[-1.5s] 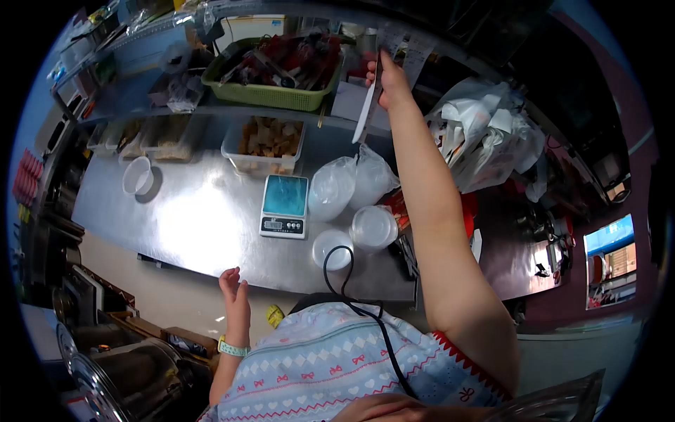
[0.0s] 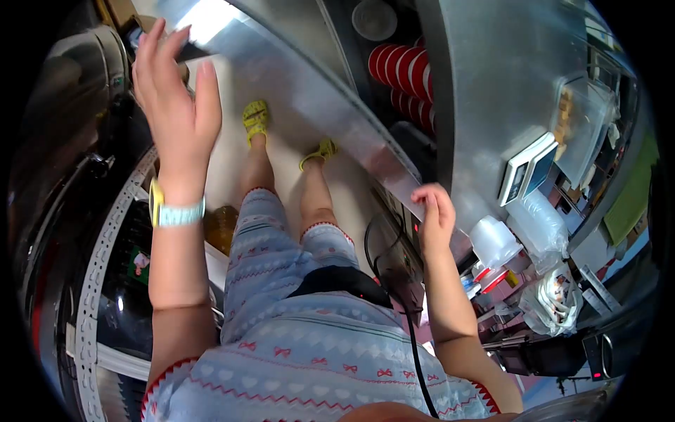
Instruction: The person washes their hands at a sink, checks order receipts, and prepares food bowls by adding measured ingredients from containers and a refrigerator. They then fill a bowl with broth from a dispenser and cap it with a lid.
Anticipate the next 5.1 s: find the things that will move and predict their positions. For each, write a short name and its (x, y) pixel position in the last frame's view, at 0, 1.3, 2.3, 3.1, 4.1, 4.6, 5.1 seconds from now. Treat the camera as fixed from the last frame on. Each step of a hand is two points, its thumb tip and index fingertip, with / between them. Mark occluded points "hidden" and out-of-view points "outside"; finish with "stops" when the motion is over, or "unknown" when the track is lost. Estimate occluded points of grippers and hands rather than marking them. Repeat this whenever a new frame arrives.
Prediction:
steel refrigerator door with label: (306, 100) (288, 170) (301, 176) (301, 176) (301, 176) hidden hidden
white plastic bowl of noodles and tofu: hidden outside (235, 129) (212, 135) (551, 22) (564, 11) (564, 11)
white plastic bowl of noodles and tofu: hidden hidden outside (337, 49) (570, 160) (583, 152) (581, 125)
clear round plastic lid: hidden outside (236, 123) (212, 132) (562, 26) (573, 17) (573, 17)
clear round plastic lid: hidden hidden outside (336, 49) (542, 123) (545, 115) (592, 94)
left hand: (209, 60)/(191, 27) (229, 192)/(220, 199) (209, 150)/(192, 139) (176, 160)/(164, 136) (568, 13)/(546, 1) (557, 109)/(548, 95) (552, 74)/(548, 65)
right hand: (428, 191)/(416, 192) outside (364, 19)/(352, 17) (356, 83)/(344, 76) (536, 169)/(548, 168) (538, 142)/(566, 126) (616, 139)/(608, 123)

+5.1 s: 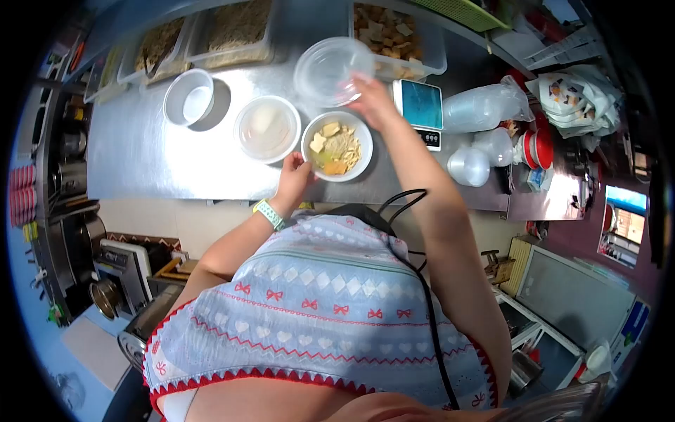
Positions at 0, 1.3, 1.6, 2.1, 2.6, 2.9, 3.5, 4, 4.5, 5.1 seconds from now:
white plastic bowl of noodles and tofu: (336, 147) (367, 142) (365, 142) (364, 142) (366, 140) (370, 138) (371, 135) (365, 128) (368, 135) (369, 134)
clear round plastic lid: (334, 73) (314, 77) stops
golden fried tofu cubes: hidden hidden hidden hidden (392, 55) (399, 51) (555, 202) (411, 146) (370, 124) (370, 124)
left hand: (310, 162)/(307, 157) (343, 161)/(339, 159) (341, 162)/(338, 160) (342, 161)/(337, 158) (341, 161)/(338, 159) (345, 157)/(343, 156) stops
right hand: (353, 79)/(348, 74) (387, 60)/(378, 54) (395, 70)/(385, 69) (395, 71)/(384, 68) (406, 61)/(394, 52) (408, 57)/(402, 46) (585, 174)/(579, 164) (449, 139)/(424, 128) (405, 121)/(389, 108) (412, 65)/(405, 61)

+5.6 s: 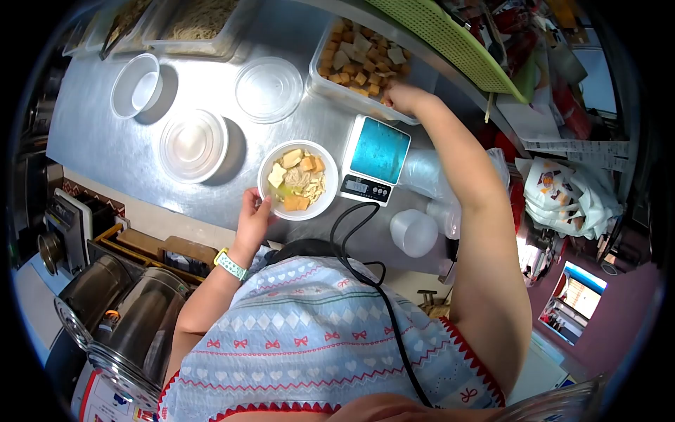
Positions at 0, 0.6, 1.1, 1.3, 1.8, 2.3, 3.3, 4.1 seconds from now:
white plastic bowl of noodles and tofu: (297, 179) (297, 180) (297, 179) (297, 178) (299, 181) (362, 158) (360, 176) (357, 171)
golden fried tofu cubes: (311, 164) (311, 164) (311, 164) (311, 164) (311, 164) (358, 127) (357, 142) (373, 153)
pale tofu slices: (388, 97) (399, 83) (312, 175) (294, 177) (296, 183) (356, 161) (354, 173) (356, 171)
left hand: (269, 198)/(267, 193) (269, 196)/(266, 193) (269, 197)/(267, 195) (269, 198)/(267, 195) (273, 203)/(268, 206) (335, 188)/(331, 187) (333, 198)/(332, 205) (273, 264)/(278, 263)
right hand: (392, 106)/(391, 104) (402, 89)/(402, 82) (317, 175)/(315, 171) (300, 185)/(302, 179) (365, 243)/(366, 245) (384, 192)/(398, 183) (386, 226)/(379, 208) (386, 69)/(385, 66)

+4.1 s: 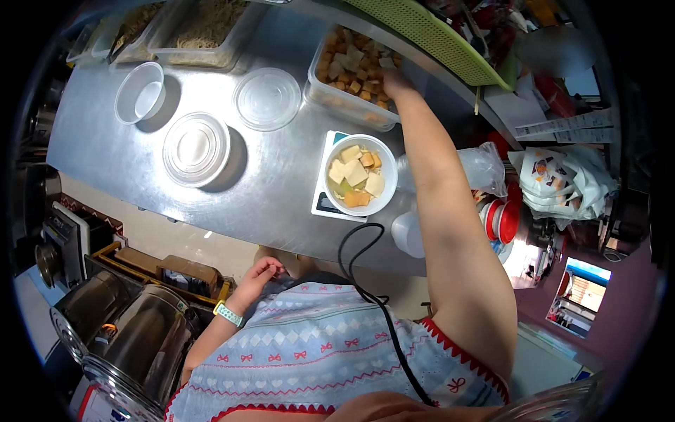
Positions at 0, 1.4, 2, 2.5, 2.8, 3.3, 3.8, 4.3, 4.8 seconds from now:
steel refrigerator door: hidden (113, 231) (111, 224) (103, 234) (93, 255) (91, 258) (91, 250) stops
large metal basin of sliced meat: hidden hidden hidden hidden hidden (156, 135) (128, 165) (110, 225) (85, 236)
pale tofu piece: (387, 65) (349, 183) hidden hidden hidden hidden hidden hidden hidden
left hand: (276, 269)/(281, 268) (222, 294)/(225, 290) (149, 211)/(131, 209) (133, 240)/(127, 237) (107, 258)/(99, 267) (96, 265)/(89, 264) (97, 224)/(93, 220) (106, 268)/(105, 264) (97, 304)/(94, 297)
right hand: (378, 78)/(377, 74) (349, 196)/(352, 187) (285, 284)/(284, 283) (193, 250)/(191, 248) (142, 218)/(147, 215) (163, 145)/(170, 150) (148, 185)/(148, 186) (142, 233)/(144, 233) (114, 228)/(116, 223)

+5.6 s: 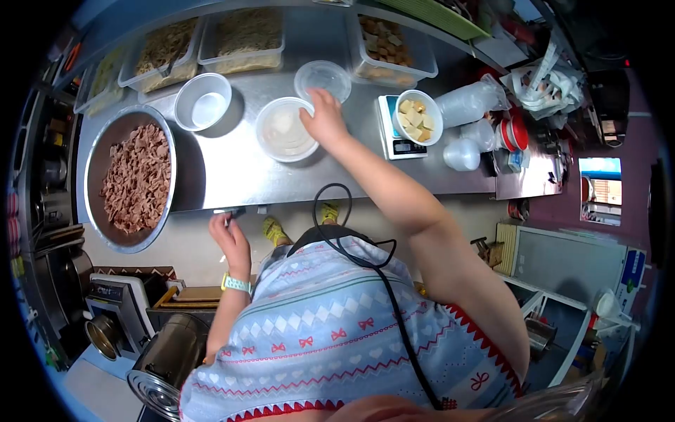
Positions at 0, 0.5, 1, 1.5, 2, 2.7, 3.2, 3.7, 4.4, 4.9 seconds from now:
long paper order receipt: hidden hidden hidden hidden hidden (593, 120) (543, 67) (536, 59) (529, 53) (526, 52)
white plastic bowl of noodles and tofu: (287, 130) (296, 143) (311, 137) (291, 151) (306, 148) (355, 138) stops
clear round plastic lid: (287, 128) (294, 141) (305, 136) (314, 78) (286, 95) stops
left hand: (234, 223)/(227, 215) (282, 161)/(276, 155) (296, 158)/(283, 146) (271, 168)/(260, 156) (289, 171)/(276, 159) (385, 173)/(379, 174) (432, 179)/(429, 174) (398, 179)/(387, 175) (400, 187)/(389, 183) (398, 188)/(388, 184)
right hand: (303, 109)/(313, 88) (326, 137)/(331, 119) (322, 168)/(315, 129) (331, 92)/(333, 75) (400, 152)/(397, 159) (597, 180)/(598, 188) (529, 91)/(532, 81) (523, 91)/(524, 78) stops

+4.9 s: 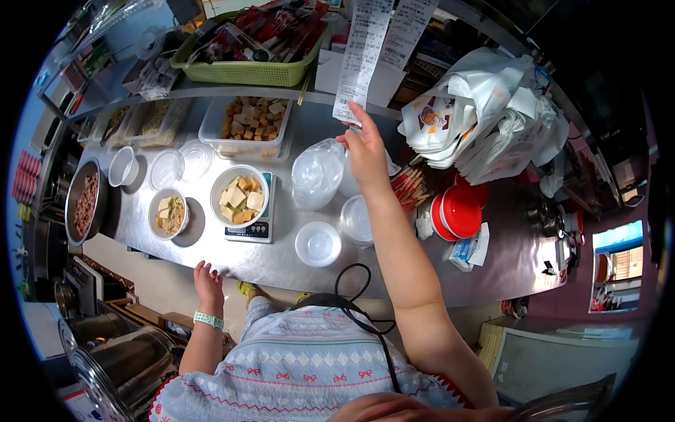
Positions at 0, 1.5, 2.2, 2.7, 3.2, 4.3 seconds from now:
white plastic bowl of noodles and tofu: (168, 213) (168, 213) (165, 212) (168, 207) (177, 199) (180, 195)
golden fried tofu cubes: hidden hidden hidden hidden (261, 123) (186, 208)
left hand: (208, 267)/(203, 261) (205, 266)/(201, 261) (162, 236)/(164, 236) (167, 232)/(168, 231) (172, 224)/(174, 221) (175, 219)/(177, 221)
right hand: (346, 134)/(352, 104) (353, 136)/(351, 107) (329, 129)/(338, 114) (246, 128)/(241, 119) (253, 125)/(253, 118) (190, 190)/(186, 188)

